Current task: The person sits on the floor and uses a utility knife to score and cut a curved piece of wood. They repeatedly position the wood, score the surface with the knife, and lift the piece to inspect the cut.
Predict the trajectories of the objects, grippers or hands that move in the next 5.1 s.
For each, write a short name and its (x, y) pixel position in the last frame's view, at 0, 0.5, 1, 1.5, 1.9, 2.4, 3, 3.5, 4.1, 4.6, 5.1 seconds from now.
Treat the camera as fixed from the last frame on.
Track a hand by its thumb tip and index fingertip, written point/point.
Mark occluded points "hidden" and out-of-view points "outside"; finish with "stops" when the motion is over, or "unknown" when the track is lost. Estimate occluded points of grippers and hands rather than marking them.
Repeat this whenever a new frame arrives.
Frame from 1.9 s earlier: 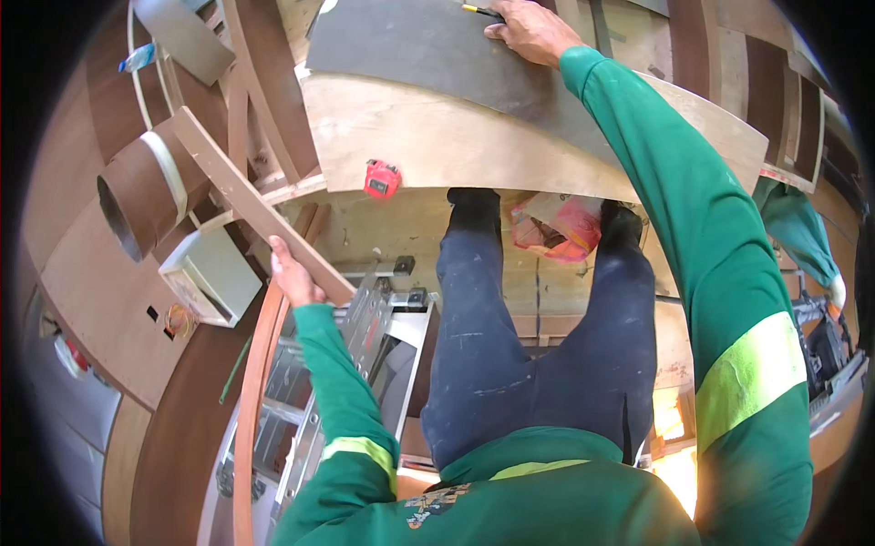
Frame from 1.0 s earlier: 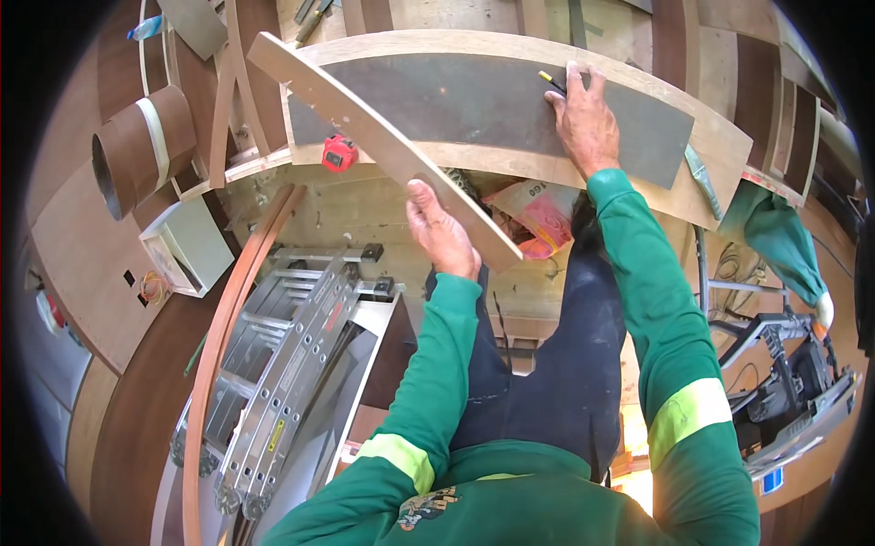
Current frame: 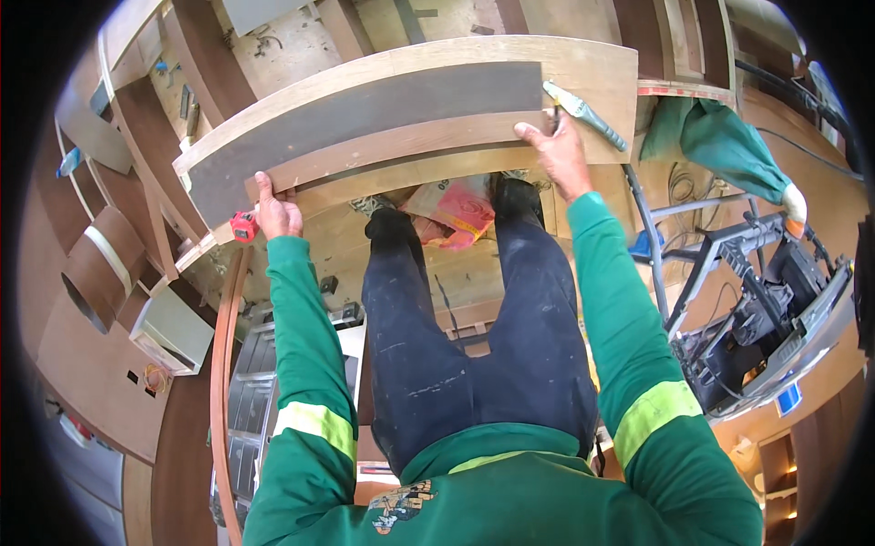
black and yellow pencil: (556, 120) (554, 107) (559, 117) (565, 125) (562, 125) (566, 122) (570, 125) (585, 117) stops
left hand: (256, 176)/(262, 175) (268, 183)/(247, 190) (266, 182)/(251, 191) (264, 187)/(249, 196) (265, 188)/(249, 196) (266, 185)/(249, 195) (270, 181)/(252, 191) (278, 178)/(261, 185) (273, 181)/(262, 180) (268, 184)/(258, 184) (265, 186)/(256, 188)
right hand: (520, 125)/(539, 114) (523, 118)/(541, 99) (532, 126)/(545, 115) (536, 134)/(542, 125) (535, 133)/(541, 127) (536, 128)/(543, 124) (541, 120)/(547, 115) (557, 119)/(562, 117) (558, 117)/(564, 115) (553, 120)/(560, 117) (551, 120)/(558, 118)

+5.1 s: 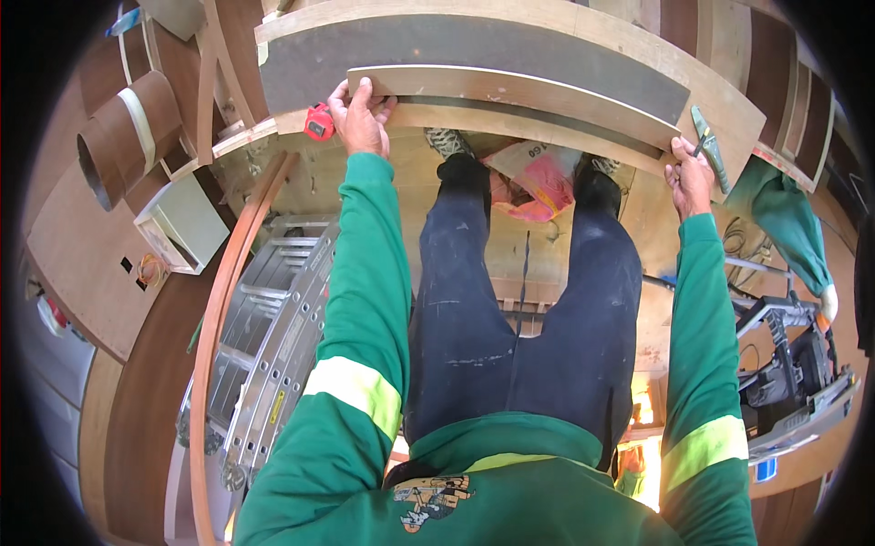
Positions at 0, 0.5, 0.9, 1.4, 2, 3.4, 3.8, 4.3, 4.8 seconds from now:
black and yellow pencil: (700, 145) (700, 153) (707, 159) (717, 161) (717, 158) (700, 144) (699, 136) stops
left hand: (367, 81)/(350, 81) (370, 88)/(357, 86) (376, 90)/(363, 85) (385, 86)/(373, 81) (393, 82)/(375, 74) (526, 82)/(427, 70) (519, 83)/(421, 68) (369, 49)/(342, 75) (371, 50)/(365, 60)
right hand: (673, 138)/(677, 138) (676, 145)/(680, 144) (684, 149)/(687, 150) (696, 156)/(697, 155) (700, 154)/(700, 155) (677, 137)/(681, 136) (672, 132)/(675, 131) stops

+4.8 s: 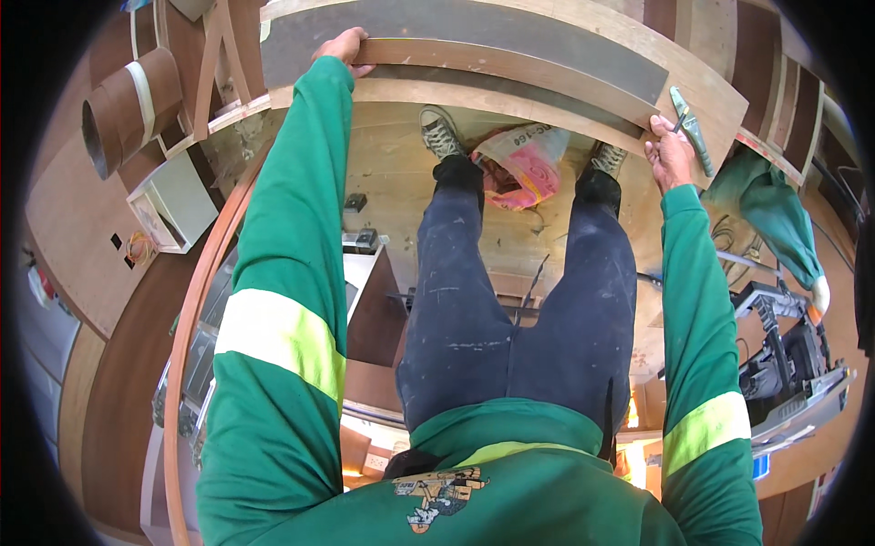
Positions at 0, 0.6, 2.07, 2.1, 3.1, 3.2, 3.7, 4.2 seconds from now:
long wooden straightedge strip: (509, 64) (508, 63) (504, 68) (506, 68) (507, 72) (507, 72) (507, 71) (495, 75)
black and yellow pencil: (680, 121) (678, 121) (666, 119) (666, 120) (662, 120) (662, 120) (661, 119) (690, 95)
teal utility knife: (692, 130) (692, 130) (692, 130) (692, 130) (692, 130) (692, 130) (692, 130) (677, 110)
right hand: (652, 116)/(656, 117) (650, 115)/(655, 118) (642, 115)/(644, 116) (641, 115)/(644, 116) (638, 114)/(639, 114) (639, 115)/(639, 115) (639, 115)/(638, 115) (692, 111)/(690, 109)

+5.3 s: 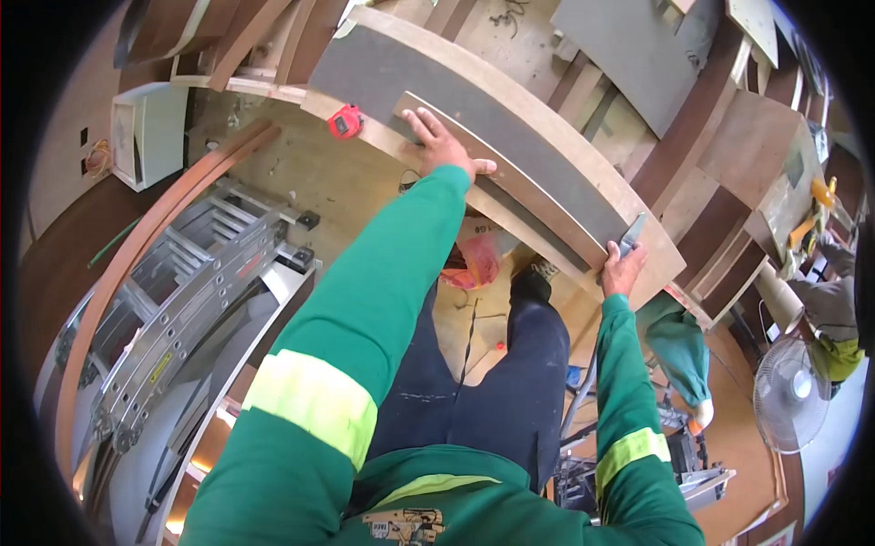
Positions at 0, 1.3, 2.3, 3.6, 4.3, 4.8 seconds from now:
long wooden straightedge strip: (517, 180) (511, 178) (515, 175) (532, 192) (519, 179) (517, 179)
teal utility knife: (630, 238) (453, 88) (438, 94) (576, 215) (577, 202) (435, 93)
left hand: (496, 155)/(414, 100) (506, 165)/(436, 110) (504, 168)/(439, 106) (493, 157)/(413, 99) (498, 161)/(424, 107) (503, 164)/(428, 106)
right hand: (622, 238)/(639, 235) (466, 104)/(476, 91) (452, 104)/(462, 101) (587, 221)/(588, 217) (591, 216)/(592, 213) (452, 104)/(459, 100)

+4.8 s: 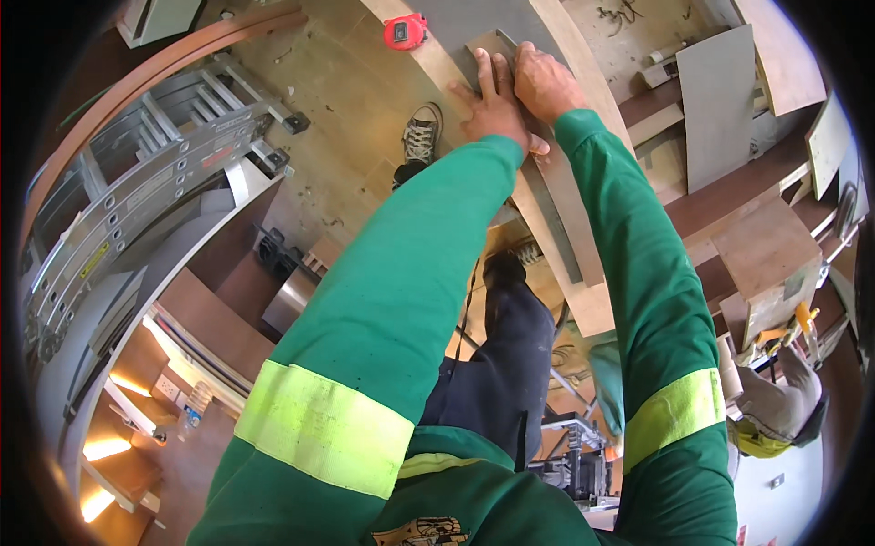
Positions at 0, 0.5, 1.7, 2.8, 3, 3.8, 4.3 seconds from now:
teal utility knife: (513, 44) hidden (607, 281) (515, 38) (510, 38) (545, 110) (561, 155)
left hand: (544, 145)/(496, 53) (534, 134)/(497, 42) (533, 134)/(481, 38) (545, 146)/(499, 56) (546, 148)/(499, 57) (547, 141)/(498, 45) (540, 139)/(486, 41)
right hand: (521, 62)/(528, 61) (522, 62)/(527, 53) (611, 301)/(611, 296) (515, 58)/(528, 56) (518, 56)/(528, 55) (519, 56)/(523, 45) (572, 173)/(574, 171)

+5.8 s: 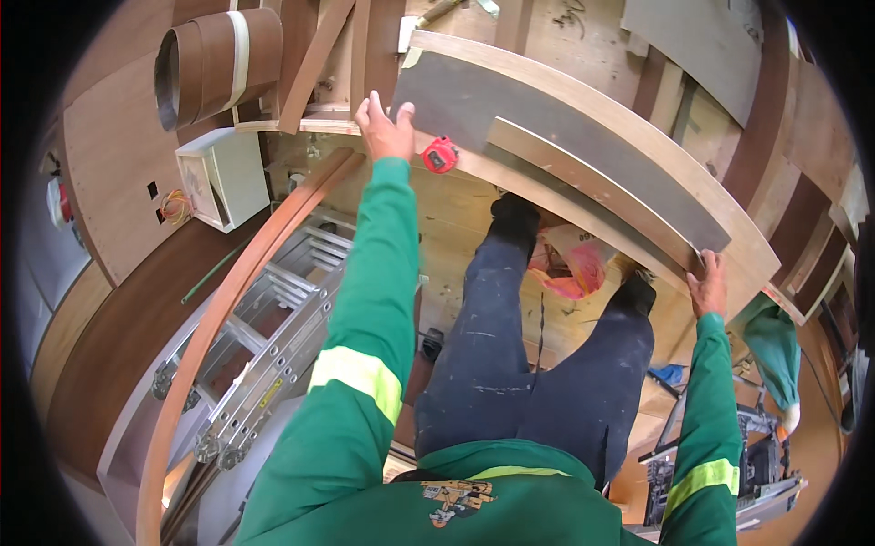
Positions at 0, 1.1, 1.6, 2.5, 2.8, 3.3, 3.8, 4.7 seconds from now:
long wooden straightedge strip: (602, 186) (653, 207) (594, 172) (565, 164) (551, 148) stops
dark grey laminate sheet: (574, 136) (624, 157) stops
teal utility knife: (700, 261) (735, 281) (695, 263) (688, 228) (683, 223) stops
left hand: (408, 103)/(373, 91) (477, 114)/(459, 94) (457, 99)/(442, 90) (444, 121)/(435, 115) (435, 110)/(423, 100) (429, 112)/(417, 101) stops
right hand: (689, 275)/(701, 252) (734, 300)/(741, 272) (685, 278)/(695, 255) (687, 243)/(692, 211) (677, 240)/(691, 212) (673, 235)/(688, 208) stops

